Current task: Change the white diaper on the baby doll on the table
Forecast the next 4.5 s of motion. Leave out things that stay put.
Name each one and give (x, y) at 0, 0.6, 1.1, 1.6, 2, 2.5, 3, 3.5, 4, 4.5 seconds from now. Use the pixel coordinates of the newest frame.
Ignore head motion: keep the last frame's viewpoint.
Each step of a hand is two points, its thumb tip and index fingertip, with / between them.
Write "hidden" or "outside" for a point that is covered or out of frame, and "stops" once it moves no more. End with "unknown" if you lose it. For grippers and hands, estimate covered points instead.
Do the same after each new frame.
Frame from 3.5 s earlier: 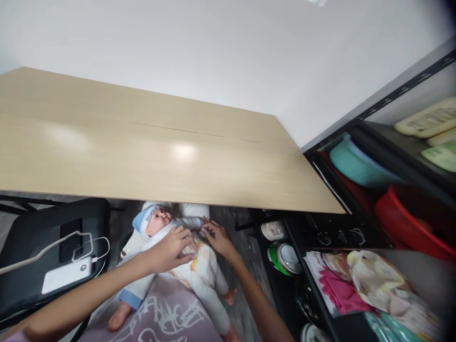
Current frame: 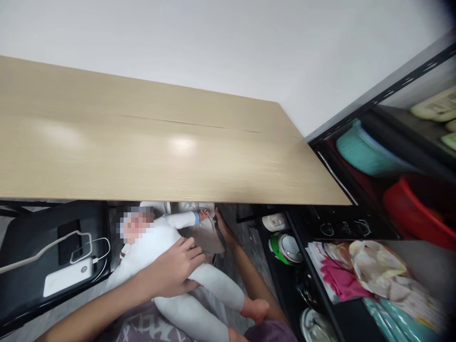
baby doll in white outfit: (165, 261) (164, 262) (165, 267) (170, 276) (190, 218) (185, 181) (181, 142) (184, 123) (183, 119) (181, 114)
left hand: (199, 286)/(206, 266) (193, 290)/(206, 269) (145, 279)/(152, 268) (125, 281)/(120, 255) (146, 206)/(145, 186) (152, 169)/(146, 160) (157, 132)/(149, 125) (164, 117)/(156, 108) (157, 119)/(152, 104) (162, 113)/(158, 103)

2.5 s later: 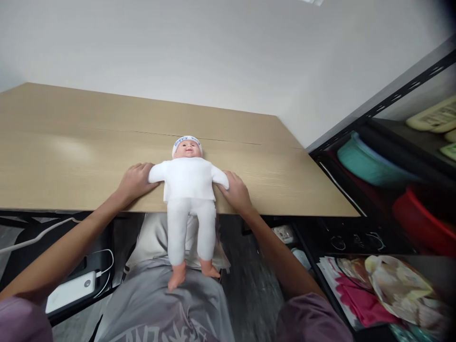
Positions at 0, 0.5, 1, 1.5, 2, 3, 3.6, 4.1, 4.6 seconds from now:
baby doll in white outfit: (190, 192) (186, 155) (189, 137) (188, 134) stops
white diaper with orange print: (203, 226) (203, 226) (203, 226) (203, 226) (203, 226) (211, 267) (190, 236) (188, 244) (187, 230)
left hand: (159, 180)/(154, 172) (164, 146)/(157, 140) (170, 132)/(163, 124) (164, 134)/(159, 121) (169, 129)/(165, 121) (210, 255)/(205, 252) (184, 257)/(176, 253) (184, 240)/(175, 235) (179, 239)/(173, 224)
right hand: (219, 182)/(220, 175) (211, 151)/(212, 145) (208, 134)/(212, 131) (211, 138)/(217, 130) (211, 138)/(217, 127) (216, 249)/(216, 241) (199, 252)/(198, 254) (205, 234)/(213, 217) (177, 206)/(179, 187)

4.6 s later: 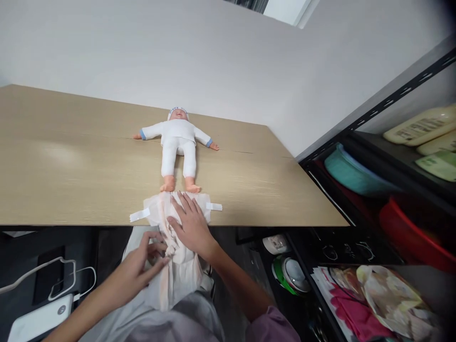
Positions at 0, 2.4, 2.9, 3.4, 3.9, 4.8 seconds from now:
baby doll in white outfit: (179, 139) (179, 125) (179, 134) (177, 138) (175, 148) (175, 148)
white diaper with orange print: (177, 245) hidden (176, 167) (176, 167) (175, 168) (178, 144)
left hand: (167, 257)/(161, 239) (191, 139)/(194, 128) (179, 164)/(185, 150) (147, 176)/(165, 171) unknown

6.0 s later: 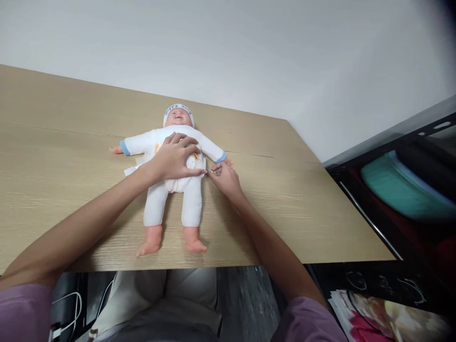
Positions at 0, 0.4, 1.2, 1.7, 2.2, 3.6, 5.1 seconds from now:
left hand: (204, 172)/(201, 157) (203, 174)/(201, 157) (201, 174)/(200, 156) (199, 173)/(199, 155) (180, 146)/(182, 137) (164, 144)/(157, 145) (171, 186)/(163, 187)
right hand: (206, 170)/(213, 171) (204, 172)/(211, 175) (210, 160)/(219, 168) (192, 156)/(194, 156) (196, 174)/(187, 153) (162, 147)/(156, 132) (179, 191)/(180, 189)

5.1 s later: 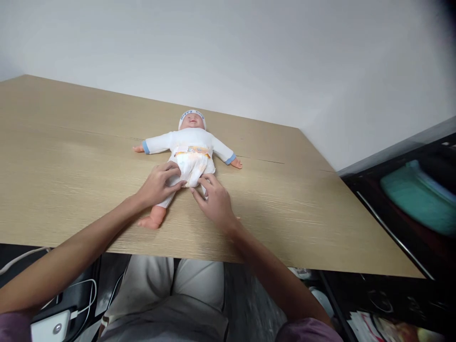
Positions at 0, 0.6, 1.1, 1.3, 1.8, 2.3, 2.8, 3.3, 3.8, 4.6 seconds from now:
baby doll in white outfit: (191, 150) (191, 150) (191, 150) (191, 150) (191, 150) (191, 150) (192, 153) (211, 225) outside outside
white diaper with orange print: (192, 166) (190, 168) (191, 170) (192, 170) (192, 170) (191, 171) (192, 173) (192, 173) (192, 173) outside
left hand: (186, 182)/(179, 183) (185, 181)/(170, 171) (187, 183)/(180, 178) (186, 179)/(176, 172) (187, 180)/(186, 175) (177, 178)/(177, 176) (169, 151)/(164, 137) (161, 238)/(154, 210) outside outside
right hand: (193, 188)/(193, 186) (194, 185)/(203, 177) (194, 185)/(199, 188) (195, 182)/(200, 187) (196, 183)/(201, 188) (203, 186)/(204, 183) (215, 155)/(220, 147) (233, 188)/(225, 176) (196, 303)/(181, 284) (207, 295)/(205, 300)

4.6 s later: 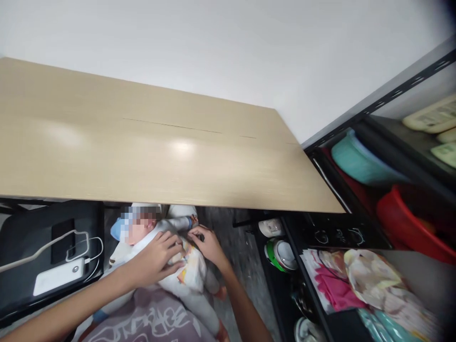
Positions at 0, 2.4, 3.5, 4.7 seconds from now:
baby doll in white outfit: (171, 261) (150, 267) (151, 272) (179, 181)
white diaper with orange print: (188, 269) hidden (184, 234) (184, 234)
left hand: (184, 263)/(185, 258) (177, 262)/(181, 249) (121, 280)/(113, 271) (152, 165)/(146, 158)

